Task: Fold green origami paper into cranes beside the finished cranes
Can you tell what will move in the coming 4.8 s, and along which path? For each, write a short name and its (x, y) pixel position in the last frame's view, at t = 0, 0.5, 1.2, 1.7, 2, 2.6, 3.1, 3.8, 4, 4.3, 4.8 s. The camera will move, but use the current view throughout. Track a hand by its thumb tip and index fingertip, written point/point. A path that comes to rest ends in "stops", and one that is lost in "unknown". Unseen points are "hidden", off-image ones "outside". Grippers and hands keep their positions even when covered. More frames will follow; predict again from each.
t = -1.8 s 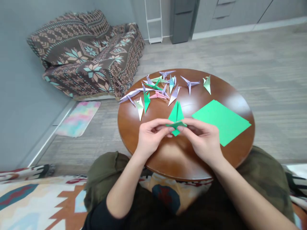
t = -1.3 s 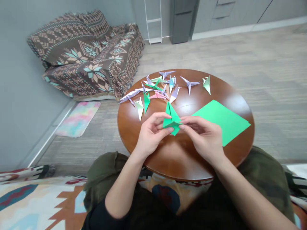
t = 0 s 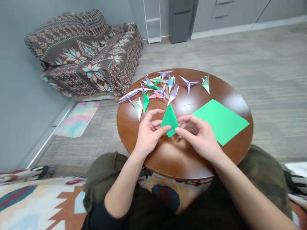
partly folded green origami paper: (170, 121) (174, 131) (175, 137) (168, 128) (172, 125) (175, 128) (166, 126) (174, 126) stops
left hand: (174, 128)/(165, 113) (170, 125)/(167, 123) (176, 129)/(175, 133) (164, 121)/(164, 124) (175, 128)/(171, 121) (173, 128)/(173, 125) (164, 120)/(161, 126) (172, 127)/(169, 122) (169, 128)/(171, 128) (176, 132)/(168, 122) (173, 129)/(166, 118)
right hand: (175, 129)/(179, 123) (179, 127)/(181, 126) (178, 133)/(178, 136) (182, 125)/(182, 127) (178, 127)/(180, 133) (179, 129)/(178, 130) (187, 123)/(188, 126) (181, 126)/(182, 126) (184, 127)/(182, 127) (178, 131)/(180, 127) (175, 130)/(180, 124)

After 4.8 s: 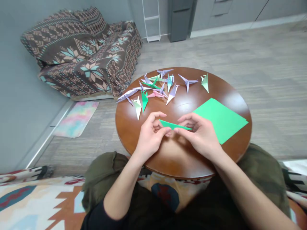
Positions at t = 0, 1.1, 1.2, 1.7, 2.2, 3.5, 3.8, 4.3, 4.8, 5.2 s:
partly folded green origami paper: (173, 126) (178, 127) (178, 128) (173, 119) (173, 120) (173, 127) (173, 124) (170, 122) (170, 123) (173, 128)
left hand: (171, 128)/(164, 117) (174, 132)/(172, 125) (175, 133)/(174, 131) (174, 126)/(167, 120) (173, 126)/(166, 120) (175, 129)/(172, 134) (175, 128)/(170, 121) (174, 125)/(164, 121) (171, 126)/(167, 126) (175, 128)/(173, 120)
right hand: (174, 130)/(179, 123) (179, 124)/(184, 117) (179, 125)/(184, 121) (175, 126)/(179, 122) (177, 126)/(181, 121) (174, 129)/(179, 134) (175, 127)/(179, 122) (180, 124)/(176, 121) (181, 126)/(177, 129) (176, 126)/(175, 126)

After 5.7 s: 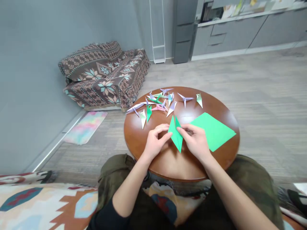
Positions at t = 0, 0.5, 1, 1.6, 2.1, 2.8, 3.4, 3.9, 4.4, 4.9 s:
partly folded green origami paper: (176, 134) (178, 129) (178, 130) (179, 130) (174, 125) (170, 123) (167, 120) stops
left hand: (173, 133)/(174, 130) (177, 130)/(175, 129) (178, 133)/(175, 130) (177, 134)/(174, 132) (174, 127)/(169, 127) (172, 125)/(167, 127) (167, 118)/(166, 120) (169, 120)/(164, 120) (169, 119)/(168, 115) (169, 121)/(172, 122)
right hand: (177, 129)/(176, 131) (178, 132)/(177, 132) (177, 130)/(177, 130) (176, 131)/(175, 126) (170, 128)/(170, 128) (170, 122)/(174, 126) (171, 119)/(169, 116) (170, 122)/(173, 123) (172, 119)/(174, 121) (169, 123)/(172, 123)

